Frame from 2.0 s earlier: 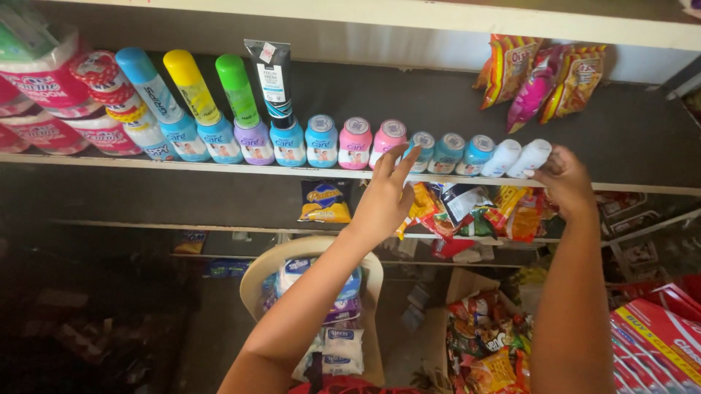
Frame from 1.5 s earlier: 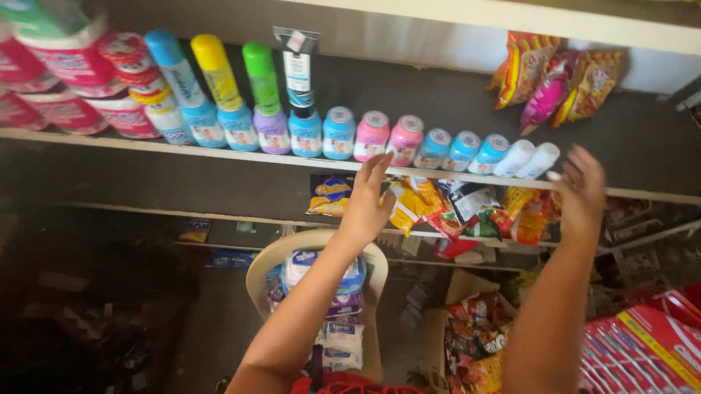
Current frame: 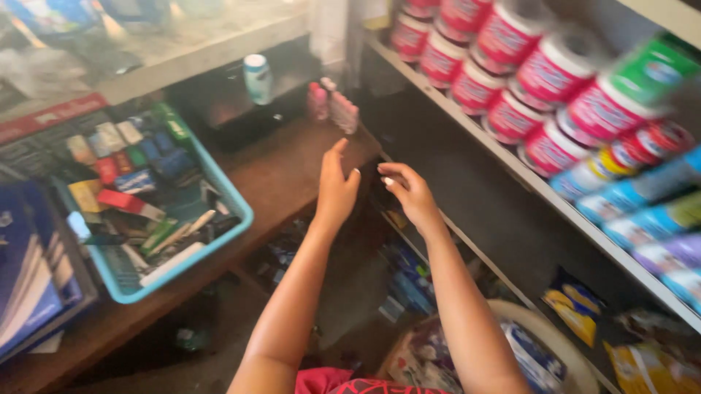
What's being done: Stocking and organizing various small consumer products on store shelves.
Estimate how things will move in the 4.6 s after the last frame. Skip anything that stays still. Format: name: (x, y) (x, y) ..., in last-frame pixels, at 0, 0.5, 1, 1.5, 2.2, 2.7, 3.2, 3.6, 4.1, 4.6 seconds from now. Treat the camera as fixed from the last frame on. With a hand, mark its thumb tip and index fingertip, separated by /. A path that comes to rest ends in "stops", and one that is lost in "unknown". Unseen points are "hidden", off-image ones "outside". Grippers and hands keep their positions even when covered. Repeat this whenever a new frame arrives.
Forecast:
teal and white bottle: (257, 80) (257, 80) (270, 97) (377, 136) (604, 251) outside outside outside outside outside
left hand: (354, 170)/(343, 140) (284, 121)/(255, 97) (290, 130)/(266, 106) (372, 171)/(364, 134) (534, 267)/(546, 225) (685, 370)/outside outside (653, 330)/(683, 297) (600, 298)/(621, 266) (504, 241)/(511, 204)
right hand: (387, 183)/(381, 167) (303, 132)/(300, 92) (297, 121)/(296, 92) (390, 161)/(399, 132) (554, 262)/(582, 243) outside outside outside outside (700, 330)/outside

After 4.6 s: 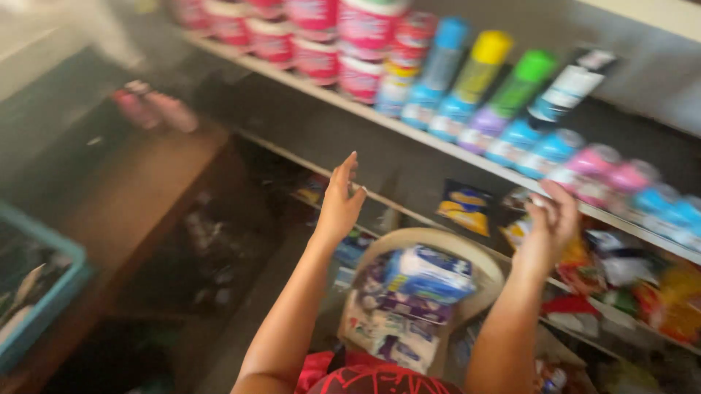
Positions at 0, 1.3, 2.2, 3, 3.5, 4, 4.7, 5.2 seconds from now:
small pink bottle with pink cap: (141, 113) (158, 128) (221, 146) (462, 164) (587, 116) (581, 110) stops
left hand: (361, 191)/(353, 153) (172, 140)/(154, 119) (238, 162)/(221, 128) (444, 187)/(462, 142) (545, 149)/(575, 101) (537, 148)/(569, 96) (519, 158)/(535, 106) (379, 157)/(369, 118)
right hand: (536, 207)/(558, 187) (181, 136)/(164, 114) (242, 154)/(231, 128) (464, 179)/(478, 156) (578, 127)/(598, 104) (569, 121)/(584, 98) (586, 135)/(609, 114) (444, 147)/(451, 135)

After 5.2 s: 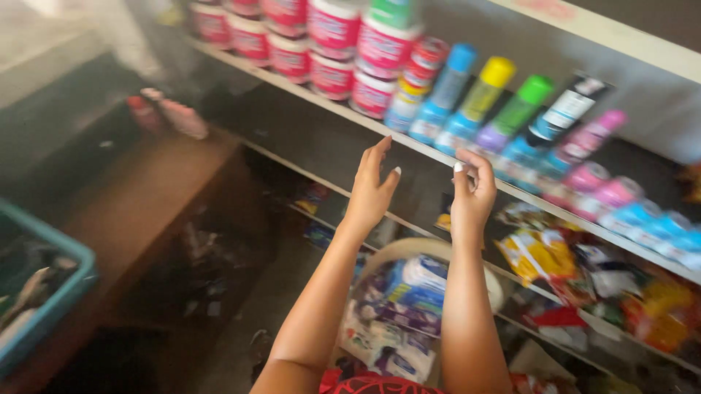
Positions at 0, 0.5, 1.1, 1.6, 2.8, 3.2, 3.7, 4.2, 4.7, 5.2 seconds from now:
small pink bottle with red cap: (146, 114) (146, 114) (146, 114) (162, 136) (211, 147) (275, 148) (411, 181) (556, 190) (627, 163) (620, 166)
left hand: (397, 173)/(389, 136) (258, 148)/(245, 121) (177, 150)/(156, 132) (177, 150)/(159, 137) (216, 154)/(216, 142) (272, 156)/(275, 137) (400, 188)/(408, 169) (533, 203)/(549, 177) (592, 198)/(615, 159) (585, 200)/(605, 163)
right hand: (458, 164)/(464, 153) (307, 138)/(306, 124) (207, 141)/(199, 124) (180, 141)/(170, 121) (227, 143)/(228, 133) (291, 159)/(292, 149) (415, 195)/(420, 183) (551, 205)/(557, 196) (623, 175)/(635, 159) (612, 176)/(625, 161)

